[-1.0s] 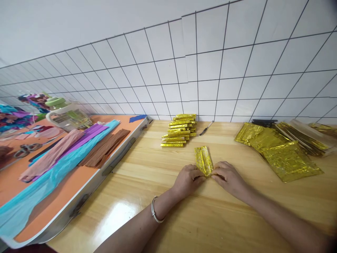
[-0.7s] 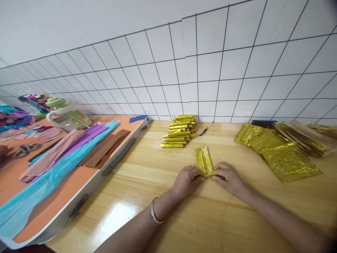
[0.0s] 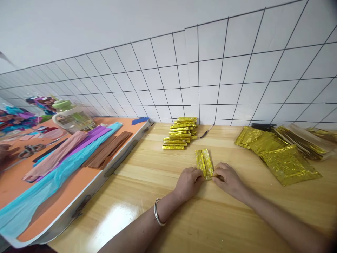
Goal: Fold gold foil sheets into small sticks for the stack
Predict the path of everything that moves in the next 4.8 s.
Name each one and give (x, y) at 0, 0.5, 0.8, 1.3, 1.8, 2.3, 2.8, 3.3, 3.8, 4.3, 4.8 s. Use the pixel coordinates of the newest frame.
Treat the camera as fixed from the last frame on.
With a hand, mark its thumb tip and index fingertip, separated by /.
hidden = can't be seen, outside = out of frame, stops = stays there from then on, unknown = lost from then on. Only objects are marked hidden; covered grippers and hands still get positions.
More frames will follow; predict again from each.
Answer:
folded gold foil sheet: (205, 164) (204, 163) (204, 164) (204, 163) (203, 163) (203, 163) (203, 163) (203, 164) (203, 163) (210, 166) (213, 167)
left hand: (203, 178)/(202, 179) (202, 177)/(202, 178) (201, 177)/(201, 178) (204, 182)/(206, 182) (207, 196)/(208, 189) (208, 196)/(208, 191) (214, 200)/(210, 187) (219, 211)/(210, 185) (210, 198)/(210, 185) (208, 193)/(207, 187) (209, 195)/(210, 182)
right hand: (214, 178)/(215, 180) (214, 176)/(216, 180) (213, 176)/(218, 179) (214, 177)/(218, 178) (213, 175)/(219, 178) (215, 175)/(218, 177) (216, 176)/(219, 177) (218, 187)/(210, 182) (217, 190)/(208, 177) (216, 196)/(207, 174) (217, 196)/(207, 176)

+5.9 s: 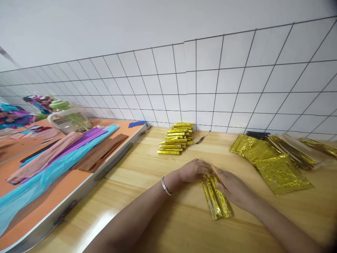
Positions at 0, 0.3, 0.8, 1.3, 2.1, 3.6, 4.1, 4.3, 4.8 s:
folded gold foil sheet: (216, 197) (217, 197) (206, 184) (206, 183) (206, 183) (205, 181) (204, 178) stops
left hand: (208, 176)/(213, 176) (202, 188)/(210, 179) (203, 175)/(208, 167) (203, 177)/(208, 167) (200, 177)/(204, 169) (200, 193)/(203, 170) (201, 204)/(201, 197) (200, 198)/(201, 197) (201, 193)/(200, 194)
right hand: (219, 182)/(212, 166) (218, 182)/(211, 171) (216, 178)/(210, 167) (214, 178)/(210, 165) (218, 177)/(214, 166) (212, 197)/(203, 192) (211, 195)/(205, 194) (211, 195)/(205, 194) (212, 195)/(212, 197)

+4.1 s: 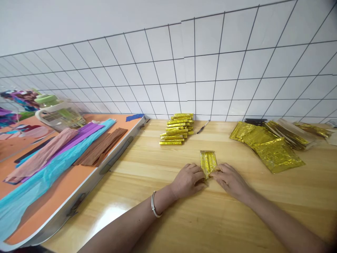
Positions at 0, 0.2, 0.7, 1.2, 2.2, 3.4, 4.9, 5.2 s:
folded gold foil sheet: (209, 164) (208, 163) (209, 163) (209, 164) (209, 164) (209, 163) (205, 171) (205, 170)
left hand: (207, 186)/(207, 180) (206, 181)/(207, 180) (206, 176)/(205, 178) (205, 176)/(204, 178) (204, 176)/(202, 175) (206, 194)/(212, 183) (191, 166)/(193, 168) (192, 173)/(193, 170)
right hand: (216, 177)/(209, 177) (216, 178)/(210, 177) (217, 178)/(216, 179) (217, 178)/(218, 180) (217, 176)/(222, 178) (213, 192)/(208, 179) (219, 177)/(214, 169) (219, 177)/(214, 170)

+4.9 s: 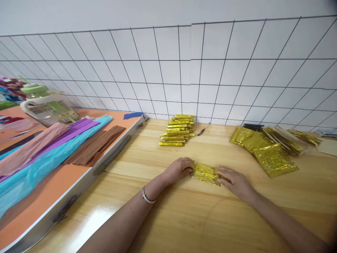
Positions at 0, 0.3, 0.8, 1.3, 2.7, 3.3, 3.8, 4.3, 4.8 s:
folded gold foil sheet: (206, 174) (206, 173) (206, 166) stops
left hand: (193, 169)/(195, 170) (194, 176)/(195, 173) (196, 173)/(198, 167) (195, 173)/(198, 165) (195, 174)/(200, 169) (196, 173)/(199, 170) (196, 176)/(197, 176) (195, 174)/(194, 175) (195, 173)/(195, 173)
right hand: (220, 180)/(215, 172) (220, 180)/(215, 173) (220, 171)/(215, 160) (220, 172)/(215, 164) (221, 172)/(215, 161) (222, 175)/(217, 170) (223, 174)/(219, 175) (222, 171)/(222, 172) (224, 173)/(219, 168)

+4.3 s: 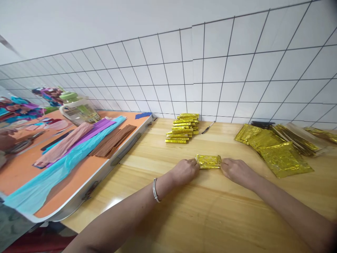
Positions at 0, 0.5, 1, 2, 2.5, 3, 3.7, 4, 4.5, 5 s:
left hand: (196, 169)/(195, 170) (196, 169)/(197, 169) (195, 168)/(199, 168) (197, 165)/(197, 167) (197, 166)/(197, 167) (196, 164)/(196, 167) (196, 164)/(195, 166) (197, 164)/(195, 164) (197, 165)/(197, 164) (201, 171)/(210, 169)

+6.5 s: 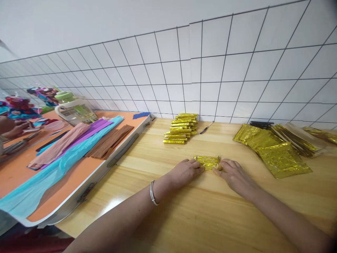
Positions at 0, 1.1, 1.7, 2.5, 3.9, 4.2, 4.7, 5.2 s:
left hand: (200, 174)/(207, 170) (200, 171)/(207, 169) (195, 169)/(201, 167) (195, 167)/(198, 168) (196, 171)/(199, 171) (196, 172)/(200, 172) (196, 167)/(198, 169) (195, 166)/(197, 169)
right hand: (224, 174)/(213, 171) (226, 173)/(220, 170) (224, 171)/(222, 171) (225, 172)/(221, 171) (225, 172)/(220, 172) (227, 175)/(220, 172) (227, 172)/(221, 170) (226, 171)/(223, 172)

